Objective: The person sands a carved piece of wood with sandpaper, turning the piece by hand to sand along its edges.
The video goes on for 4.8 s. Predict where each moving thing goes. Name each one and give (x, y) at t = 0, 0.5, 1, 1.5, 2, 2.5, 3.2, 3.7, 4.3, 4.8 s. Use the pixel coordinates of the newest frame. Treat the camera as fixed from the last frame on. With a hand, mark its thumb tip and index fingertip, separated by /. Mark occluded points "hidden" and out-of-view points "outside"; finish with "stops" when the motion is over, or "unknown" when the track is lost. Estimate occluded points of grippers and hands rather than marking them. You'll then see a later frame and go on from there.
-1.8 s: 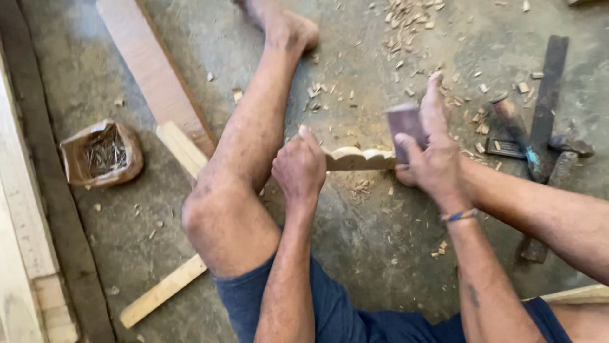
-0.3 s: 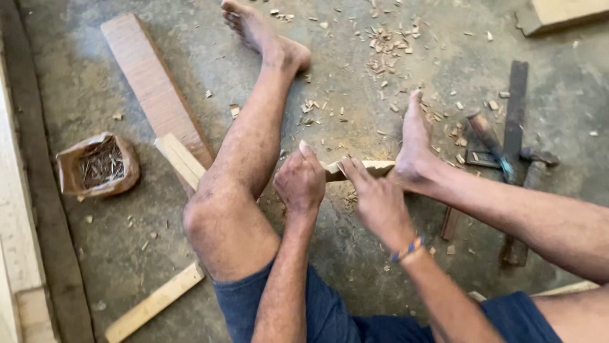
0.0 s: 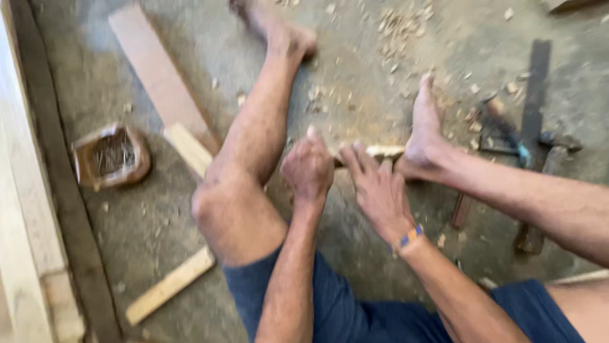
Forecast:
scalloped carved wooden strip: (356, 155) (355, 161) (351, 155) (373, 123) (431, 144) (373, 157) (433, 170) (400, 161) (371, 159) (366, 156)
folded reddish-purple sandpaper: (345, 159) (341, 159) (346, 152) (418, 175) (435, 170) (437, 172) (446, 172) (430, 165) (455, 142) (367, 141)
left hand: (308, 132)/(314, 147) (309, 128)/(315, 144) (306, 125)/(312, 144) (289, 130)/(306, 145) (383, 183)/(383, 180) (369, 182)/(355, 141) (392, 216)/(396, 184) (348, 173)/(348, 177) (324, 134)/(327, 126) (337, 133)/(335, 147)
right hand: (366, 178)/(346, 148) (359, 182)/(339, 152) (361, 185)/(347, 146) (419, 162)/(404, 159) (432, 134)/(421, 152) (438, 153)/(429, 143) (454, 137)/(437, 147) (431, 149)/(424, 161) (456, 142)/(454, 130) (366, 147)/(364, 140)

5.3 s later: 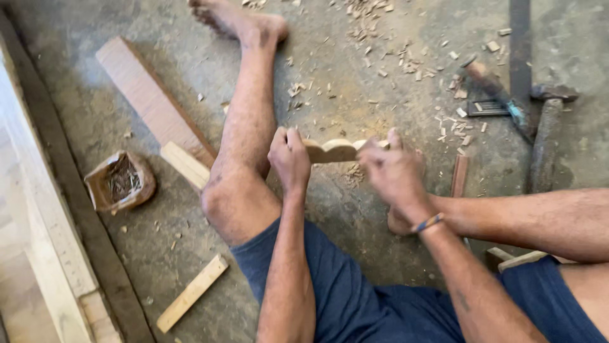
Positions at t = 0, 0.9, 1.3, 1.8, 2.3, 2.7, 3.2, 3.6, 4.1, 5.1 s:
scalloped carved wooden strip: (338, 151) (338, 159) (340, 161) (340, 170) (338, 167) (339, 164) (338, 169) (338, 163) stops
folded reddish-purple sandpaper: (369, 149) hidden hidden hidden (328, 156) (314, 163) (361, 127) (357, 149) (361, 151) (364, 148)
left hand: (289, 132)/(291, 147) (310, 143)/(309, 150) (323, 149)/(315, 155) (319, 155)/(315, 162) (297, 145)/(295, 135) (295, 145)/(286, 129) (288, 144)/(305, 150) (305, 148)/(308, 156) (306, 156)/(306, 165) (305, 158)/(306, 167)
right hand: (367, 147)/(367, 139) (363, 166)/(331, 142) (365, 168)/(343, 153) (362, 175)/(340, 157) (352, 183)/(331, 145) (342, 193)/(314, 156) (376, 156)/(348, 116) (378, 164)/(358, 145) (377, 162)/(358, 152) (371, 158)/(352, 144)

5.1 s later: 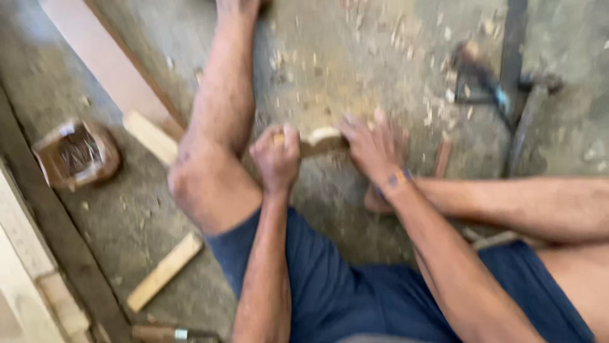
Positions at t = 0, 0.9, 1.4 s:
folded reddish-purple sandpaper: (348, 126) (347, 128) (385, 121)
right hand: (355, 136)/(336, 122) (355, 142)/(357, 129) (394, 144)/(379, 110)

